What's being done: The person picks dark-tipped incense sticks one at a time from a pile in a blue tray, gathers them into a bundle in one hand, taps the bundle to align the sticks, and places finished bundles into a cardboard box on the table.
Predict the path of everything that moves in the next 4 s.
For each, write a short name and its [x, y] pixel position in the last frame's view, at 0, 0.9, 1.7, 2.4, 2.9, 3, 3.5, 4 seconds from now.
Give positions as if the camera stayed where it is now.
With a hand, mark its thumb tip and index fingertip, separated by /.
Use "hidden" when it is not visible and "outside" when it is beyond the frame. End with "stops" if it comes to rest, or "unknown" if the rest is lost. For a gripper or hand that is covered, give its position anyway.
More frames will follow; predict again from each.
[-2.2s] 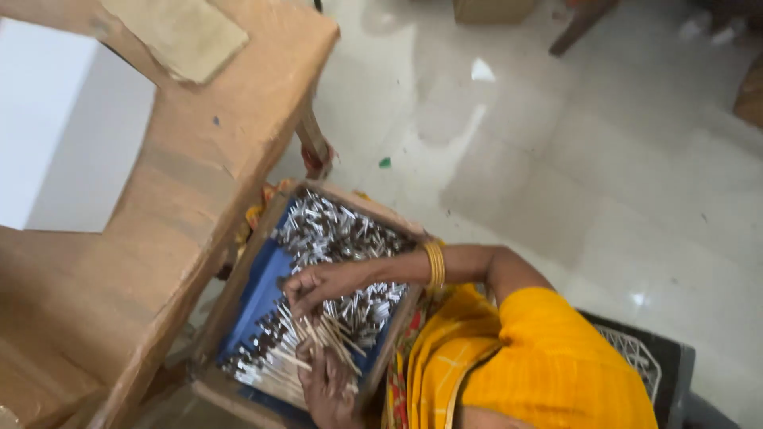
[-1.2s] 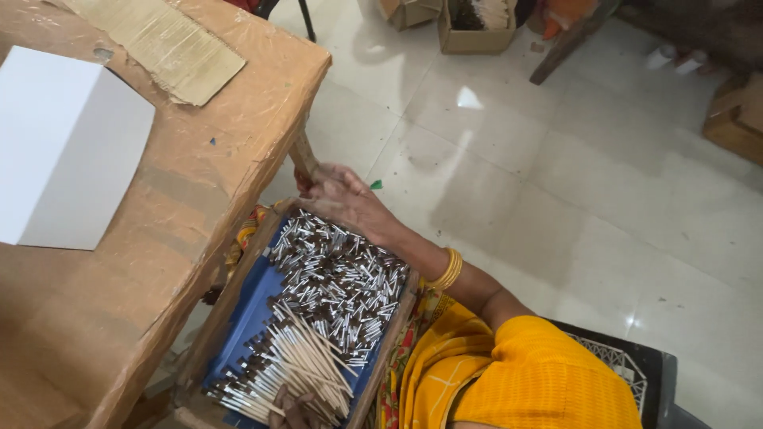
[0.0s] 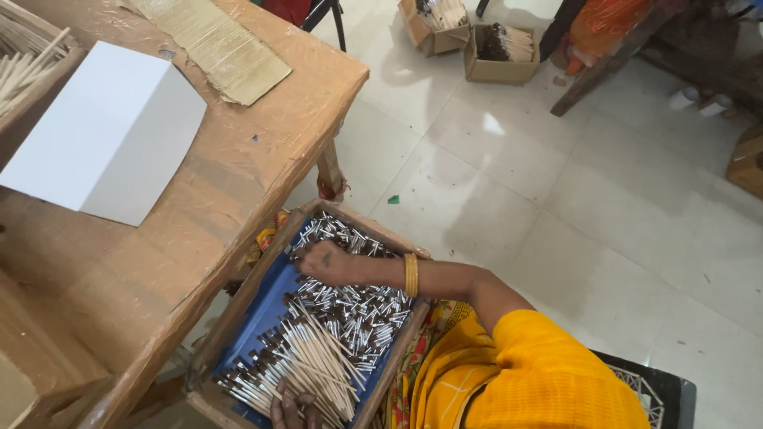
bundle of dark-tipped sticks: [258, 381] [258, 381] [258, 381] [265, 388] [280, 367] [275, 375] [341, 375] [339, 378]
left hand: [287, 398]/[284, 382] [301, 390]/[286, 378] [323, 352]/[320, 340] [310, 356]/[254, 384] [306, 367]/[244, 388] [302, 376]/[252, 386] [358, 379]/[347, 345] [379, 397]/[371, 370]
right hand: [307, 269]/[316, 270] [306, 265]/[299, 258] [312, 305]/[316, 301] [292, 296]/[287, 294] [297, 299]/[292, 299] [294, 300]/[291, 301] [263, 318]/[259, 332] [289, 320]/[284, 337]

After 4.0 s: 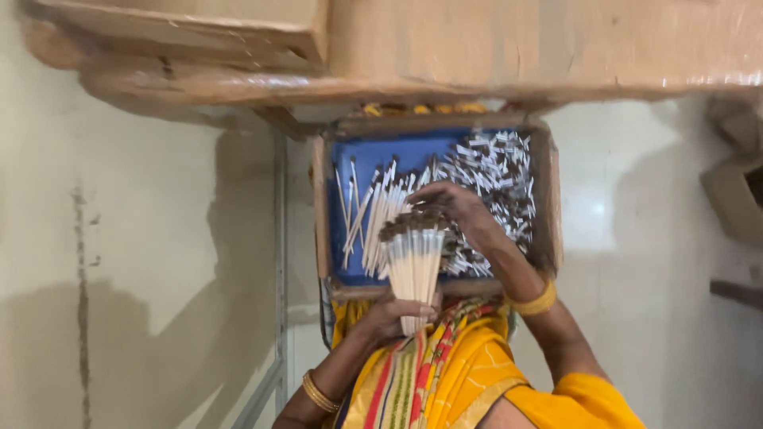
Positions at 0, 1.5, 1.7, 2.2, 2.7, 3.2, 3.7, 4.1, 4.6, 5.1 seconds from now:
bundle of dark-tipped sticks: [414, 265] hidden hidden hidden hidden hidden hidden outside stops
bundle of dark-tipped sticks: [381, 212] [381, 212] [381, 212] [376, 196] [374, 190] [374, 185] [368, 171] [381, 165] [386, 178] [391, 170]
left hand: [424, 309]/[432, 287] [302, 48]/[277, 36] [376, 191]/[344, 153] [383, 211]/[342, 173] [388, 217]/[348, 169] [388, 220]/[350, 169] [356, 198]/[347, 154] [395, 188]/[377, 149] [389, 176]/[384, 154] [395, 183]/[390, 164]
right hand: [458, 196]/[421, 197] [444, 198]/[437, 191] [428, 204]/[422, 197] [415, 193]/[405, 186] [402, 189]/[393, 178] [407, 185]/[397, 176] [417, 180]/[410, 171] [389, 206]/[398, 153] [370, 209]/[380, 147] [376, 213]/[382, 170]

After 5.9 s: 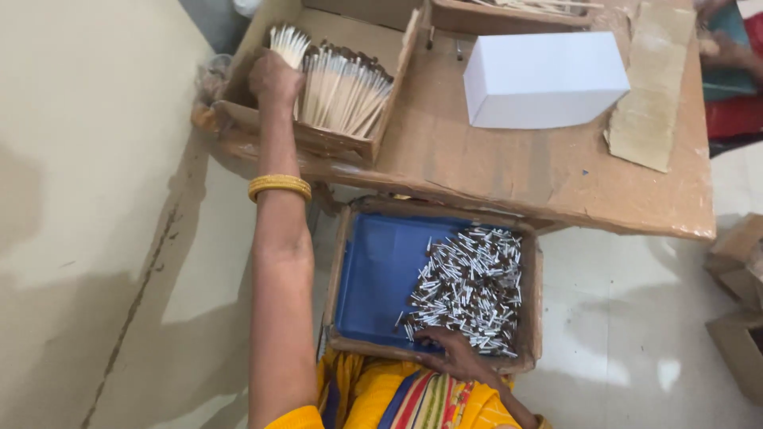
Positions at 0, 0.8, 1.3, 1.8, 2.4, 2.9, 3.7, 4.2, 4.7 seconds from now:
bundle of dark-tipped sticks: [286, 66] [285, 70] [285, 93] stops
bundle of plain wooden sticks: hidden hidden hidden outside outside outside [550, 145] [555, 149] [475, 330]
left hand: [295, 73]/[271, 56] [279, 69]/[278, 78] [398, 189]/[398, 176] [355, 282]/[335, 270] [350, 298]/[332, 283] [347, 275]/[335, 258] [454, 227]/[446, 192] [552, 184]/[532, 124] [483, 343]/[498, 321]
right hand: [419, 358]/[416, 335] [418, 360]/[414, 336] [463, 298]/[457, 284] outside outside outside [525, 139]/[557, 108] [535, 136]/[569, 104] [472, 284]/[467, 280]

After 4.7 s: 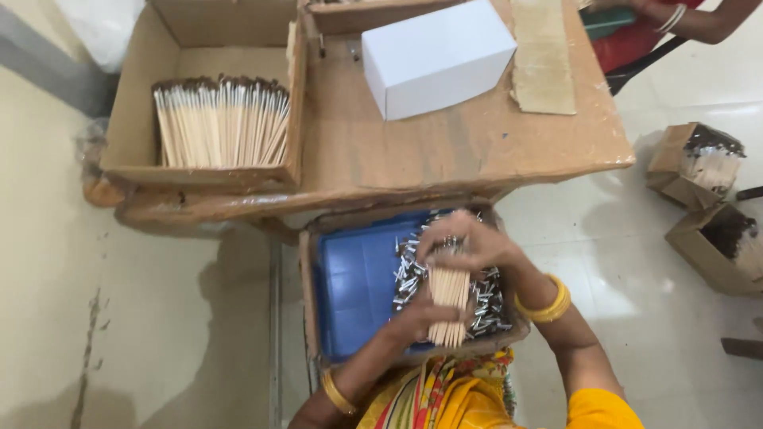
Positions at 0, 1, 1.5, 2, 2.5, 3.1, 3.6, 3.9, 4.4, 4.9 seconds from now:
bundle of plain wooden sticks: [448, 305] [341, 283] [358, 294] [372, 294] [372, 292] [376, 297] [375, 292] [377, 293] [381, 300] [374, 301]
small bunch of plain wooden sticks: hidden hidden hidden hidden [395, 293] [425, 263] [426, 309] [418, 271] [411, 274] [419, 315]
left hand: [461, 316]/[470, 290] [354, 278]/[352, 261] [373, 292]/[374, 276] [387, 295]/[384, 279] [386, 295]/[382, 274] [392, 300]/[388, 284] [388, 293]/[386, 276] [392, 297]/[390, 281] [396, 303]/[394, 288] [390, 300]/[388, 290]
right hand: [430, 261]/[425, 259] [433, 309]/[421, 301] [404, 295]/[400, 285] [405, 314]/[386, 308] [402, 313]/[390, 309] [420, 264]/[415, 269] [406, 308]/[388, 302] [411, 281]/[412, 284] [405, 280]/[405, 285] [404, 329]/[389, 311]

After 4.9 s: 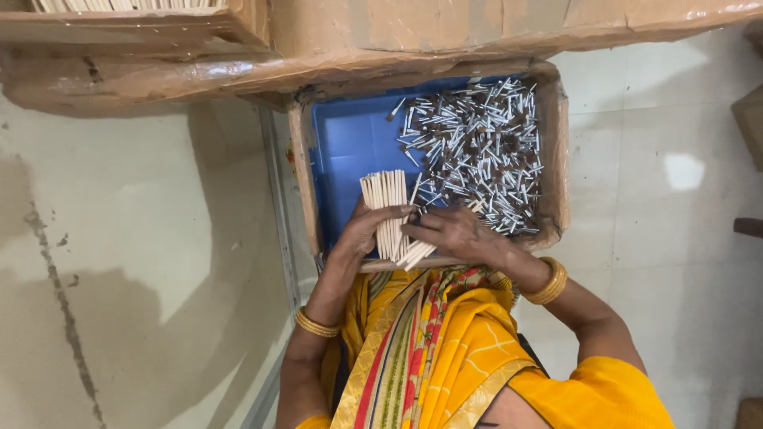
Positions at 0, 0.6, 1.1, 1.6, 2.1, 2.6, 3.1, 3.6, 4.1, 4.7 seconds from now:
small bunch of plain wooden sticks: [439, 235] [439, 229] [433, 195] [439, 235] [447, 217] [446, 195] [437, 236] stops
right hand: [418, 248]/[404, 227] [423, 231]/[411, 222] [422, 201]/[421, 205] [422, 240]/[402, 222] [421, 211]/[422, 204] [437, 190]/[434, 192] [424, 237]/[404, 225] [426, 233]/[405, 226] [428, 236]/[406, 226] [427, 230]/[406, 223]

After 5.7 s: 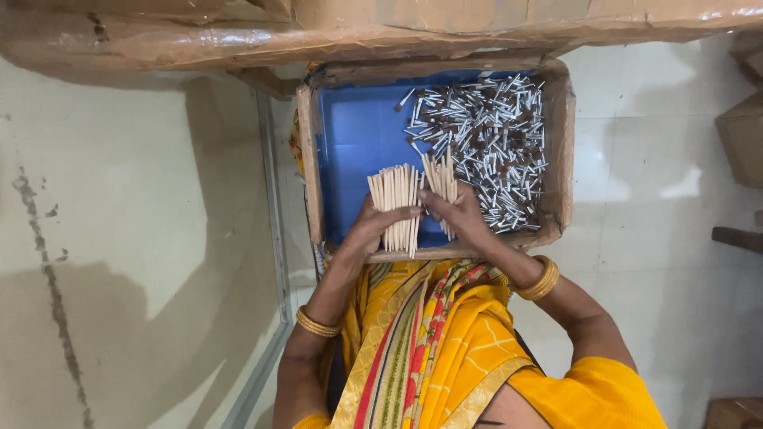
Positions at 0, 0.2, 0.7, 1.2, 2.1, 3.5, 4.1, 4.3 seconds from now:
small bunch of plain wooden sticks: [442, 191] [454, 188] [440, 230] [438, 230] [449, 187] [440, 234] [459, 194] [455, 197]
right hand: [424, 197]/[427, 207] [438, 188]/[434, 194] [430, 252]/[413, 222] [427, 236]/[409, 223] [437, 186]/[430, 188] [420, 230]/[421, 215] [447, 199]/[450, 182] [441, 212]/[441, 194]

